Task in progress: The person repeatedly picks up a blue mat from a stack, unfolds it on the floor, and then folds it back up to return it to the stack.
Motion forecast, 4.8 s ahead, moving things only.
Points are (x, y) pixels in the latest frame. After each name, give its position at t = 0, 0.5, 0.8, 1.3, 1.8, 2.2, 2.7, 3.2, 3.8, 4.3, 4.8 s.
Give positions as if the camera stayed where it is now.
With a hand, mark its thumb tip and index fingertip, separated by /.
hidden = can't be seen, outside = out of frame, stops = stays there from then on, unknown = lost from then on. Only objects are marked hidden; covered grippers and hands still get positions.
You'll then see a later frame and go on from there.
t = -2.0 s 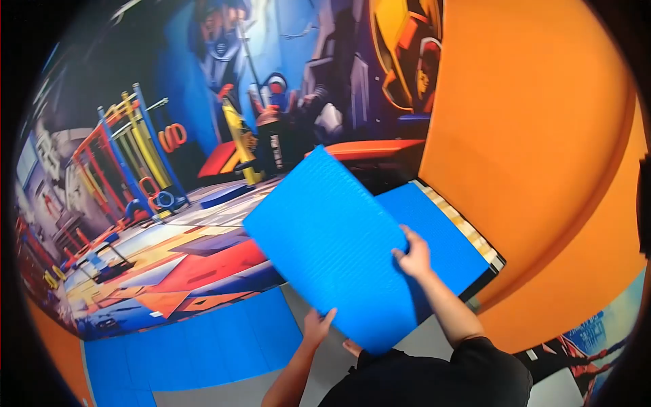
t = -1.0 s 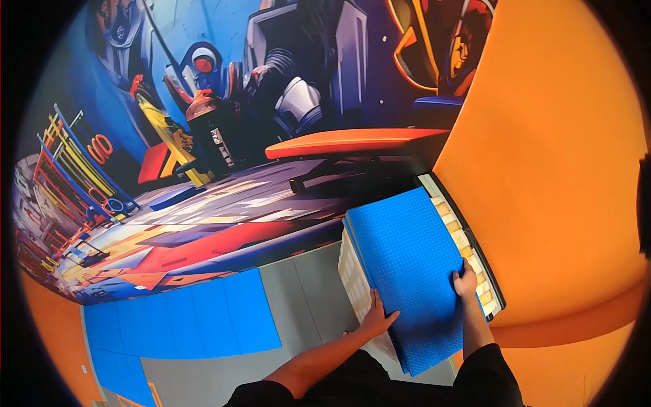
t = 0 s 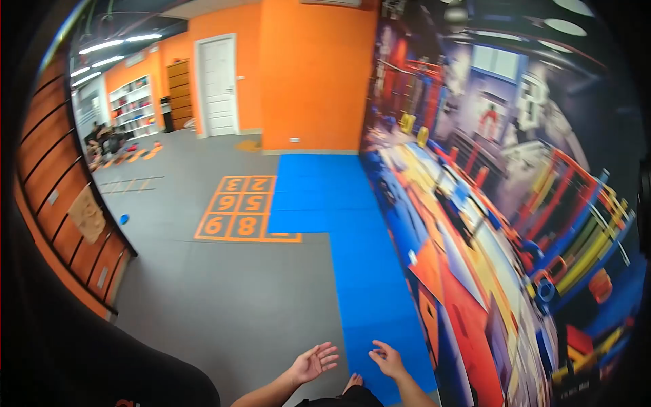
blue folding mat: (302, 191) (302, 191) (302, 191) (302, 191) (302, 191) (302, 191) (297, 230) (297, 227) (292, 204) (297, 222) (295, 221)
left hand: (321, 347)/(333, 346) (289, 260)/(296, 257) (275, 228)/(282, 228) (282, 164)/(286, 168) (288, 168)/(289, 173) (278, 206)/(277, 210) (276, 218)/(269, 219) (273, 215)/(270, 216) (265, 204)/(261, 205) (272, 205)/(268, 206) (269, 215)/(268, 216)
right hand: (371, 355)/(375, 343) (347, 257)/(342, 258) (330, 220)/(327, 223) (322, 174)/(321, 176) (326, 183)/(325, 185) (322, 209)/(325, 211) (320, 217)/(328, 215) (325, 215)/(328, 216) (326, 209)/(329, 211) (318, 205)/(323, 206) (321, 214)/(324, 216)

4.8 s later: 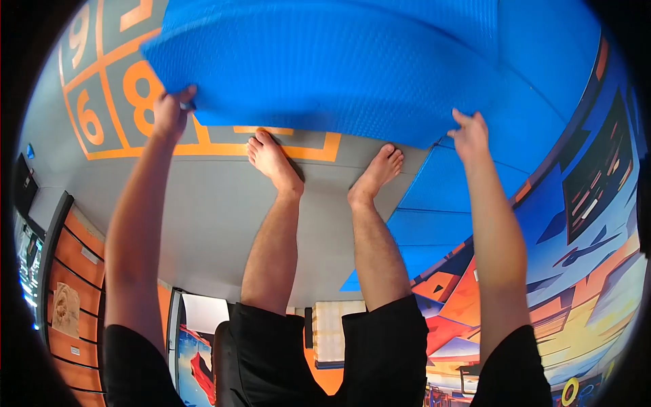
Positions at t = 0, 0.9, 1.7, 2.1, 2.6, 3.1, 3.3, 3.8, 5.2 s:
blue folding mat: (325, 73) (286, 60) hidden hidden outside outside outside outside (342, 385)
left hand: (192, 87)/(190, 84) (231, 97)/(211, 93) (197, 372)/(164, 345) outside outside outside outside/(336, 402) (338, 401)/(339, 396) (340, 374)/(340, 371)
right hand: (453, 111)/(459, 102) (397, 135)/(402, 130) (420, 322)/(459, 275) unknown

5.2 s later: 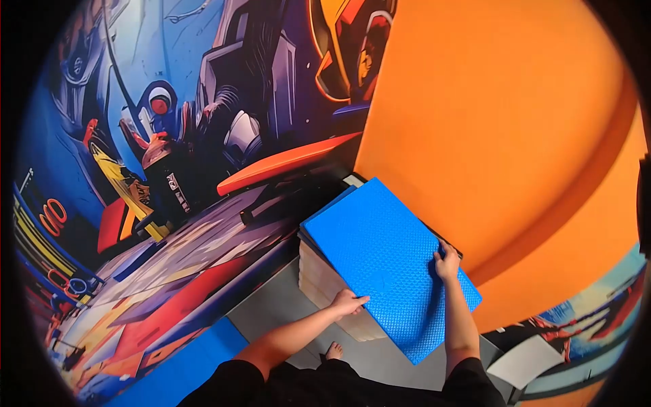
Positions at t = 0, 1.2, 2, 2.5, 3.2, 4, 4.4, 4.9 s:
blue folding mat: (392, 267) (349, 211) stops
blue folding mat: (191, 372) (191, 372) (191, 372) (226, 373) (212, 382) (226, 376) (237, 372) (225, 390)
left hand: (369, 299)/(362, 307) outside (285, 392)/(288, 392) (260, 389)/(266, 396) (270, 399)/(270, 401) outside (264, 399)/(266, 400) outside
right hand: (437, 254)/(442, 241) (316, 279)/(303, 267) (211, 329)/(209, 328) (217, 338)/(206, 332) (214, 329)/(210, 327) (195, 350)/(193, 344) (216, 341)/(213, 337) (214, 336)/(209, 334)

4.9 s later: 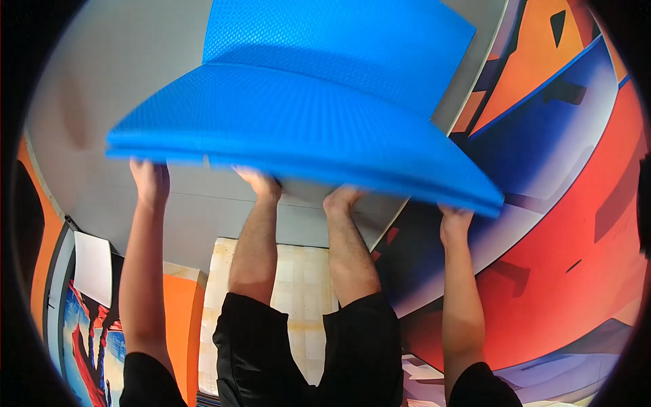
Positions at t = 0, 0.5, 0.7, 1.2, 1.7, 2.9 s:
blue folding mat: (315, 112) (312, 89) (301, 105) (88, 257) hidden outside
left hand: (159, 142)/(154, 125) (259, 107)/(238, 101) (270, 127)/(254, 118) (190, 302)/(161, 268) unknown
right hand: (444, 191)/(457, 176) (379, 178)/(384, 172) (369, 138)/(387, 121) (375, 268)/(401, 237) unknown

